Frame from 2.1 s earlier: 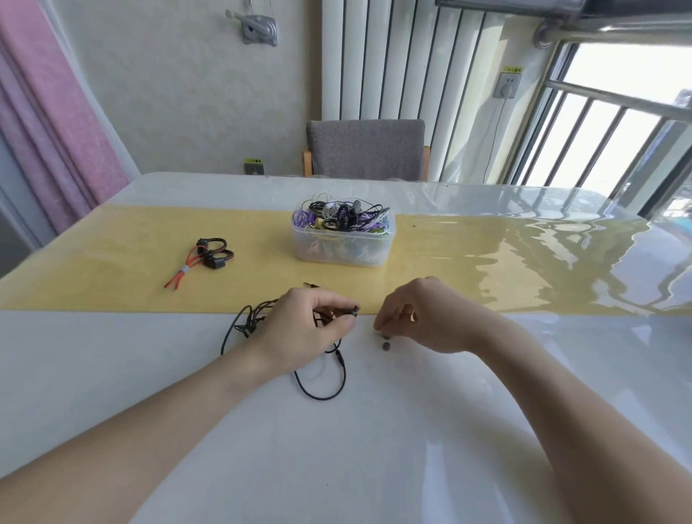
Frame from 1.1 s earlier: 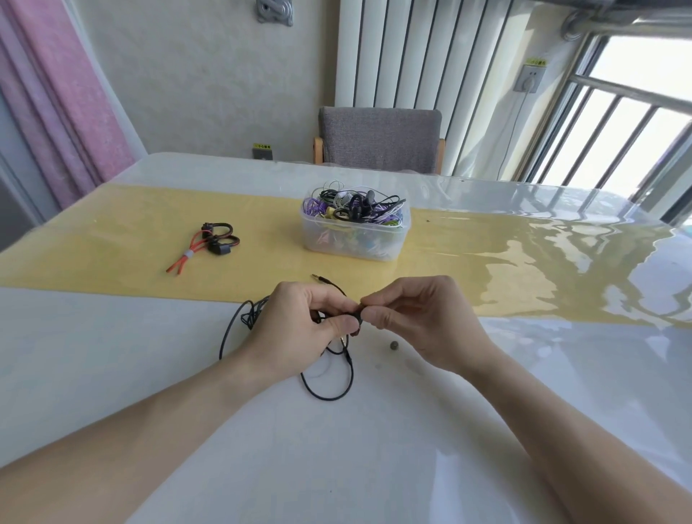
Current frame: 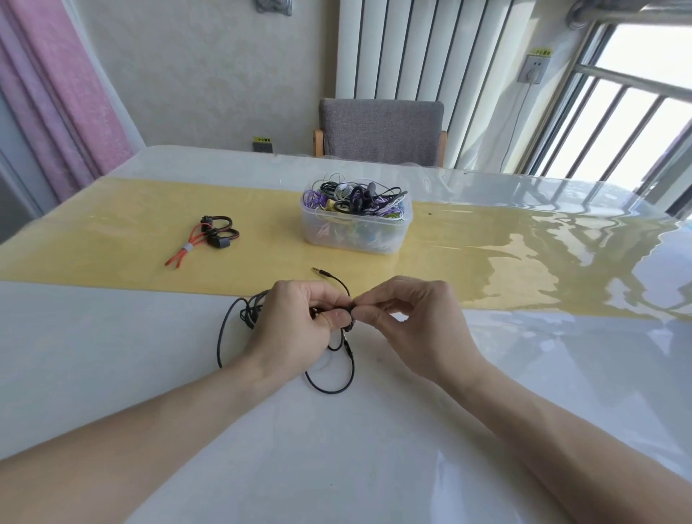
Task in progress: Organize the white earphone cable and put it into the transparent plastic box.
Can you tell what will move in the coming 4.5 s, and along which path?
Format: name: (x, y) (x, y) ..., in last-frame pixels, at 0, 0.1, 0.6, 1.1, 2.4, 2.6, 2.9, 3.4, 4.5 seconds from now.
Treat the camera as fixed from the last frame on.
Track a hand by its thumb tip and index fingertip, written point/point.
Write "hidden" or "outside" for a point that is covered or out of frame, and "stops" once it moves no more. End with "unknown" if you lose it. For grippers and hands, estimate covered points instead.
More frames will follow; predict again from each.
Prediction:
black wired earphones: (316, 330) (317, 329) (320, 334) (322, 333) (326, 331) (326, 329) (331, 331) (337, 326) (343, 337)
small gray ear tip: (353, 308) (353, 308) (344, 296) (345, 292) (353, 286) (354, 285) hidden hidden hidden
left hand: (343, 314)/(353, 308) (343, 315)/(353, 307) (336, 304)/(347, 290) (337, 297)/(346, 283) (344, 287)/(340, 274) (347, 285)/(337, 270) (350, 293)/(352, 276) (351, 291)/(350, 277) (360, 298)/(360, 285)
right hand: (354, 310)/(356, 307) (352, 311)/(356, 309) (354, 301)/(350, 303) (349, 302)/(351, 295) (391, 326)/(390, 327) (368, 301)/(371, 292) (372, 287)/(368, 288) (366, 291)/(362, 280) (383, 293)/(369, 289)

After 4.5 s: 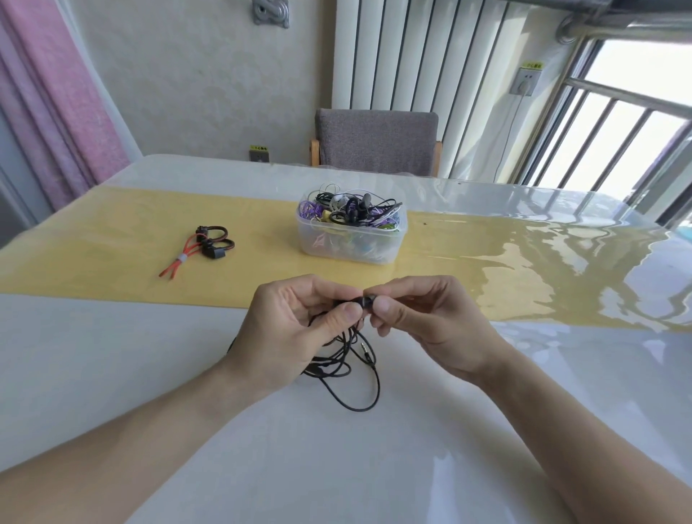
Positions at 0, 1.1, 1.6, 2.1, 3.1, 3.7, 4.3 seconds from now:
black wired earphones: (338, 351) (340, 367) (336, 386) (336, 363) (335, 362) (332, 362) (328, 374)
small gray ear tip: (368, 303) (363, 332) (360, 342) (358, 319) (361, 311) (362, 309) (357, 327)
left hand: (355, 311)/(355, 298) (352, 340)/(354, 332) (355, 352)/(349, 346) (324, 317)/(344, 314) (343, 315)/(348, 312) (341, 309)/(343, 306) (338, 327)/(350, 323)
right hand: (378, 306)/(364, 303) (368, 333)/(373, 333) (373, 327)/(370, 330) (367, 329)/(356, 328) (369, 315)/(362, 313) (371, 314)/(360, 309) (367, 333)/(353, 328)

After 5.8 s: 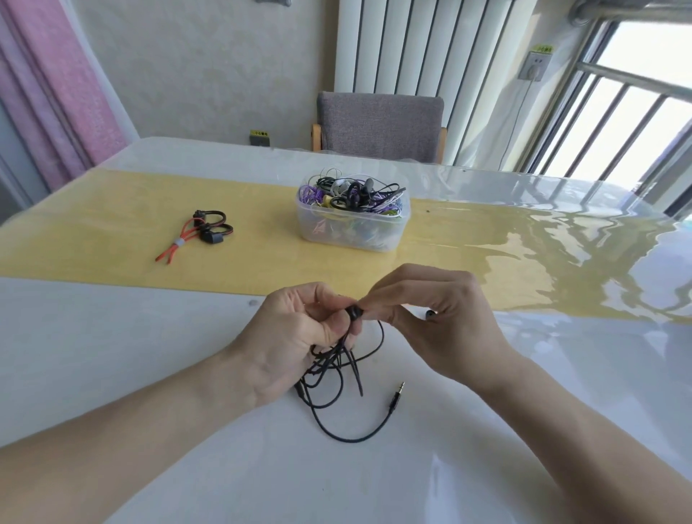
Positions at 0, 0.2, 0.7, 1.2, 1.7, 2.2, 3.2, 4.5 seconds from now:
black wired earphones: (332, 367) (329, 362) (330, 365) (341, 355) (324, 319) (360, 98) (342, 194) (365, 189)
red and black ear-hook earphones: (200, 231) (200, 231) (200, 231) (200, 231) (200, 231) (200, 231) (200, 231) (239, 260)
small gray ear tip: (356, 311) (350, 302) (356, 310) (358, 296) (336, 247) (335, 10) hidden hidden
left hand: (352, 326)/(349, 315) (342, 311)/(343, 303) (345, 318)/(348, 307) (348, 298)/(361, 281) (329, 254)/(346, 238) (321, 41)/(341, 7) (311, 196)/(333, 192) (271, 258)/(247, 249)
right hand: (366, 307)/(362, 303) (364, 308)/(353, 296) (365, 318)/(363, 314) (367, 309)/(362, 298) (314, 372)/(329, 276) (403, 102)/(379, 97) (360, 189)/(335, 179) (412, 323)/(414, 315)

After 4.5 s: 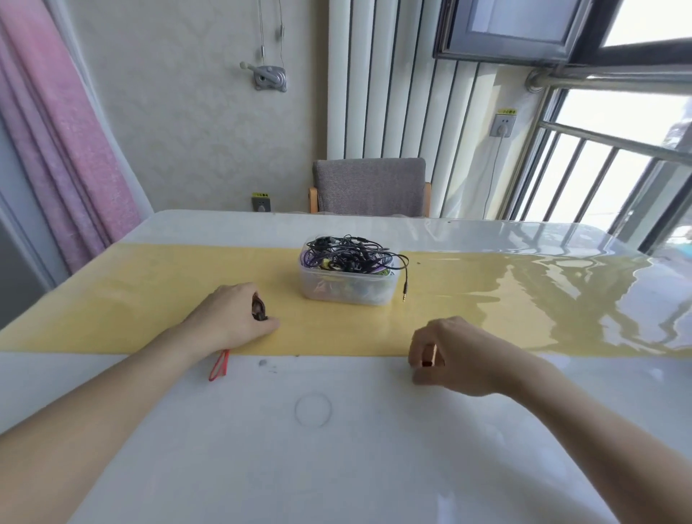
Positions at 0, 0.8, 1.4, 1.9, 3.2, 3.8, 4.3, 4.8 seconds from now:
red and black ear-hook earphones: (249, 322) (344, 357) (347, 372) (345, 371) (357, 376) (352, 358) (341, 250) (339, 192)
small black ear tip: (427, 363) (376, 337) (367, 355) (364, 361) (370, 380) (366, 360) hidden hidden
left hand: (277, 319)/(256, 312) (363, 343)/(363, 329) (350, 325)/(348, 357) (353, 331)/(344, 352) (377, 345)/(364, 356) (364, 319)/(359, 340) (331, 209)/(336, 232) (339, 173)/(340, 181)
right hand: (409, 373)/(411, 365) (373, 346)/(368, 334) (370, 359)/(365, 352) (369, 371)/(363, 360) (375, 381)/(362, 379) (370, 366)/(366, 362) (353, 256)/(359, 240) (363, 203)/(366, 199)

